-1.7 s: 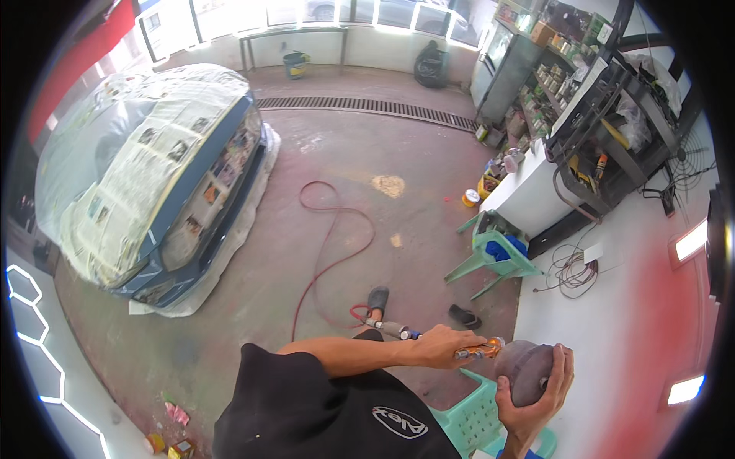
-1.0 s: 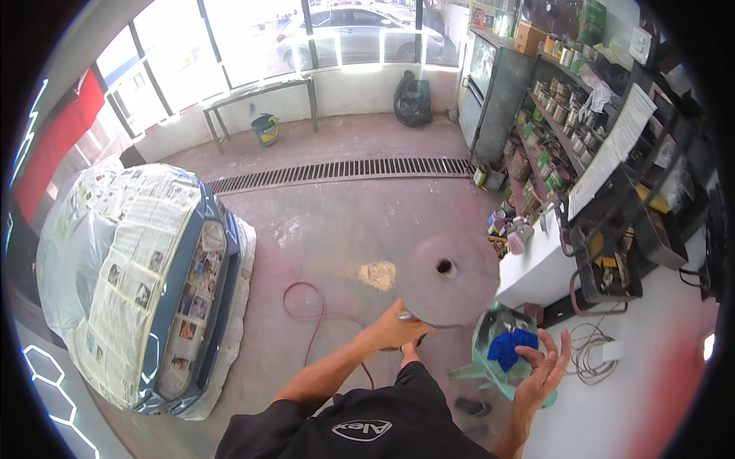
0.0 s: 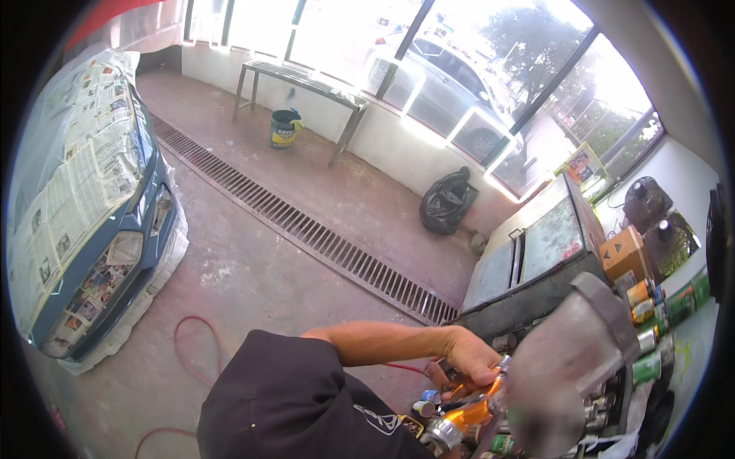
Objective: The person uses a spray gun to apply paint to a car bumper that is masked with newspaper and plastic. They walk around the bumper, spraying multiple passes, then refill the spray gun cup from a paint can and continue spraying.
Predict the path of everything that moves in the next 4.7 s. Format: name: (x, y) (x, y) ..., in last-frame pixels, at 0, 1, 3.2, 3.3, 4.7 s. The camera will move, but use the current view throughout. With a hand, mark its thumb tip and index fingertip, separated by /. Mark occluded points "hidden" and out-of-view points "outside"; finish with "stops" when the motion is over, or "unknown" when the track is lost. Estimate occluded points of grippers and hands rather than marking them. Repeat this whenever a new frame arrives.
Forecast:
orange spray gun with grey paint cup: (528, 379) (517, 180) (365, 32) (361, 31) (205, 47)
red air hose: (214, 339) (409, 182) (333, 159) (329, 158) (237, 113)
left hand: (493, 382)/(475, 404) (513, 206)/(515, 209) (369, 181)/(374, 188) (364, 180)/(369, 187) (260, 117)/(266, 119)
right hand: (439, 377)/(457, 362) (512, 216)/(510, 205) (366, 33)/(357, 37) (362, 32)/(353, 36) (204, 50)/(201, 56)

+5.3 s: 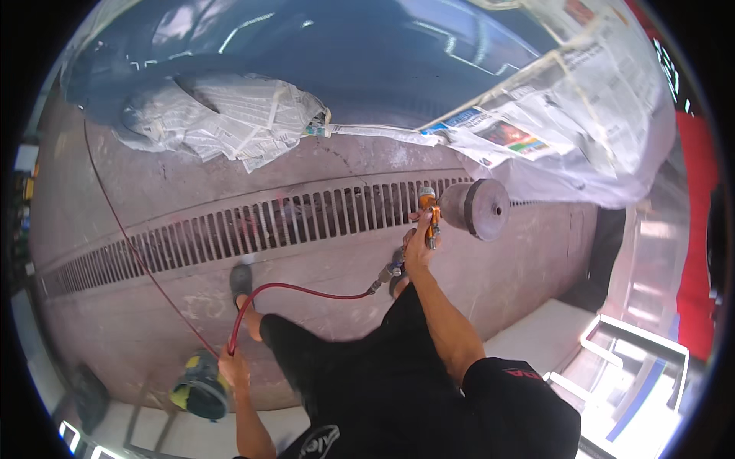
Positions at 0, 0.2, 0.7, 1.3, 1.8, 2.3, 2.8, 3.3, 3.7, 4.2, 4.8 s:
orange spray gun with grey paint cup: (450, 211) (428, 182) (426, 161) (345, 161) (400, 157) (420, 159) (362, 154) (432, 153) (421, 151) (358, 144) (454, 149)
red air hose: (243, 310) (302, 297) (347, 260) (326, 255) (342, 255) (340, 253) (321, 258) (340, 260) (335, 259) (320, 257) (339, 255)
left hand: (224, 346)/(227, 353) (288, 320)/(286, 324) (341, 278)/(338, 276) (328, 271)/(324, 273) (339, 273)/(335, 273) (339, 274)/(335, 274) (327, 272)/(325, 276) (341, 277)/(337, 278) (337, 276)/(334, 277) (326, 270)/(325, 275) (340, 273)/(336, 274)
right hand: (419, 217)/(409, 216) (410, 185)/(405, 186) (410, 165)/(407, 165) (337, 177)/(337, 162) (383, 169)/(389, 161) (399, 159)/(398, 165) (341, 161)/(342, 166) (411, 156)/(407, 164) (397, 153)/(394, 162) (334, 152)/(335, 162) (430, 150)/(427, 161)

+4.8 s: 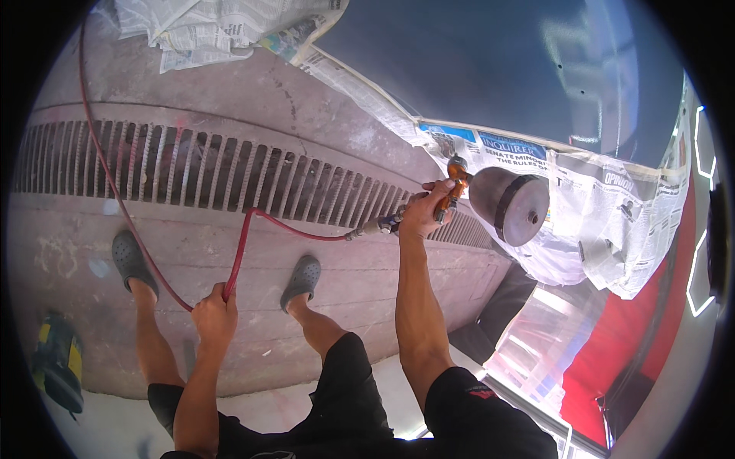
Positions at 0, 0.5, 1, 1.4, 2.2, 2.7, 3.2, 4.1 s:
orange spray gun with grey paint cup: (482, 195) (374, 148) (295, 73) (293, 88) (447, 208) (453, 193) (376, 108) (496, 205)
red air hose: (238, 262) (138, 251) hidden hidden (189, 325) (196, 360) (154, 373) (197, 369)
left hand: (231, 291)/(225, 290) (144, 280)/(147, 285) unknown
right hand: (450, 178)/(431, 187) (326, 123)/(323, 119) (261, 32)/(252, 36) (273, 57)/(251, 61) (416, 192)/(400, 200) (421, 174)/(405, 179) (317, 104)/(306, 118) (458, 185)/(442, 188)

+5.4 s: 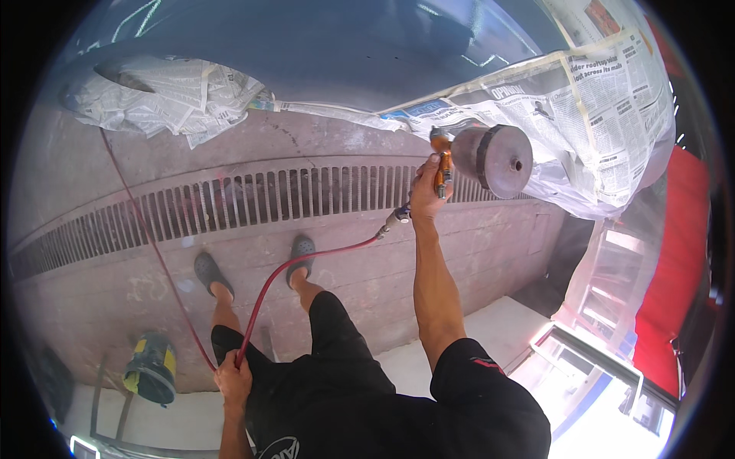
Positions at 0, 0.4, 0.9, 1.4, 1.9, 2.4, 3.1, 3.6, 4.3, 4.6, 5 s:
orange spray gun with grey paint cup: (466, 158) (396, 152) (198, 107) (91, 94) (201, 102) (405, 138) (441, 131) (163, 55) hidden (104, 52) (314, 46)
red air hose: (253, 317) (204, 320) (140, 340) (111, 338) (126, 328) (185, 326) (171, 326) (120, 355) (107, 357) (106, 345) (118, 334)
left hand: (240, 355)/(237, 351) (201, 360)/(200, 357) (151, 377)/(153, 378) (125, 376)/(130, 380) (131, 368)/(135, 375) (179, 368)/(178, 369) (169, 367)/(169, 368) (131, 385)/(137, 390) (123, 389)/(131, 391) (116, 379)/(123, 382) (120, 370)/(126, 376)
right hand: (433, 156)/(423, 165) (351, 147)/(344, 161) (161, 125)/(171, 133) (71, 136)/(83, 134) (165, 127)/(173, 143) (362, 147)/(353, 166) (392, 138)/(375, 158) (126, 96)/(140, 113) unknown

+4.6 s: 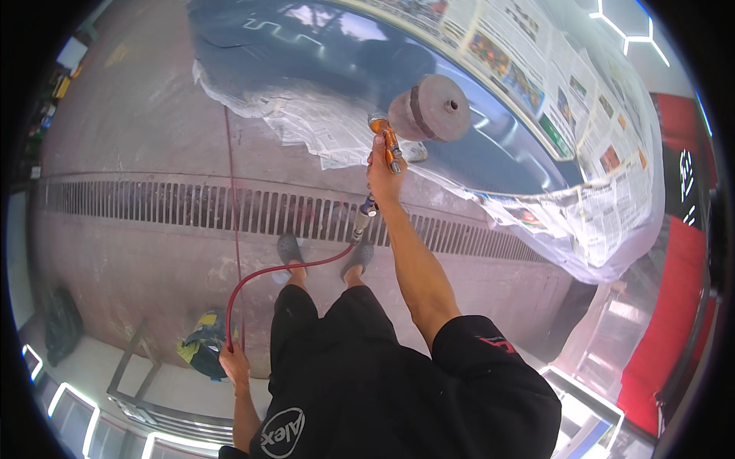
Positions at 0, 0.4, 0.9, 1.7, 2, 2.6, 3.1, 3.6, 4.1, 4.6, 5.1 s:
orange spray gun with grey paint cup: (407, 119) (495, 183) (541, 227) (496, 159) (425, 101) (261, 33) (341, 51) (505, 156) (557, 218) (565, 212) (473, 91)
red air hose: (230, 308) (264, 299) (327, 294) (234, 299) (200, 302) (193, 317) (193, 300) (237, 274) (301, 257) (270, 252) (187, 258)
left hand: (233, 340)/(235, 344) (258, 330)/(256, 337) (313, 321)/(305, 330) (237, 332)/(239, 336) (210, 333)/(216, 336) (212, 346)/(219, 345) (207, 332)/(215, 334) (230, 307)/(232, 314) (277, 286)/(271, 293) (252, 285)/(250, 291) (182, 299)/(186, 302)
right hand: (377, 136)/(370, 150) (472, 192)/(457, 202) (525, 229)/(511, 237) (466, 166)/(453, 173) (387, 116)/(377, 130) (238, 62)/(246, 68) (311, 75)/(309, 90) (480, 167)/(465, 180) (539, 219)/(527, 227) (545, 212)/(532, 215) (434, 104)/(416, 122)

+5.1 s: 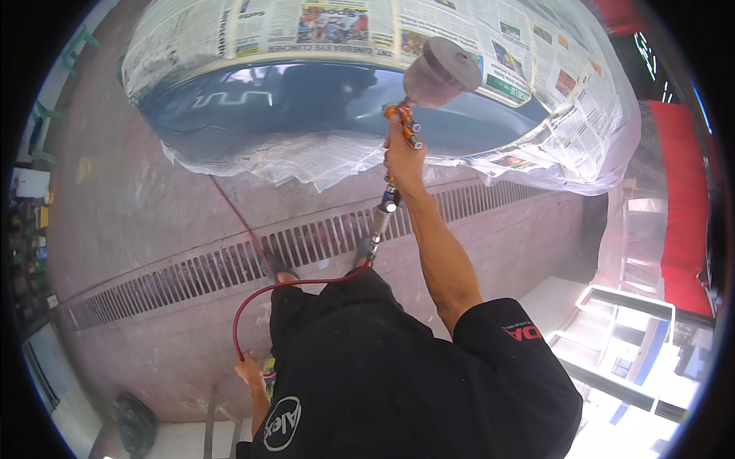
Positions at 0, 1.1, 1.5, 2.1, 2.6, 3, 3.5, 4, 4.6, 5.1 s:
orange spray gun with grey paint cup: (420, 92) (155, 110) (282, 62) (512, 132) (555, 148) (549, 138) (428, 72) (216, 65) (132, 97) (227, 49)
red air hose: (238, 316) (215, 338) (198, 305) (272, 271) (328, 252) (297, 260) (227, 300) (203, 338) (201, 348) (193, 318)
left hand: (247, 351)/(251, 352) (239, 381)/(244, 386) (204, 348)/(205, 348) (260, 302)/(261, 306) (311, 275)/(305, 285) (286, 290)/(285, 299) (225, 329)/(229, 334) (219, 364)/(225, 366) (229, 374)/(233, 380) (205, 349)/(209, 355)
right hand: (394, 117)/(386, 136) (154, 139)/(170, 156) (267, 98)/(267, 100) (498, 143)/(484, 148) (542, 152)/(534, 154) (534, 142)/(526, 144) (402, 92)/(398, 113) (201, 100)/(213, 120) (132, 122)/(141, 138) (214, 81)/(228, 106)

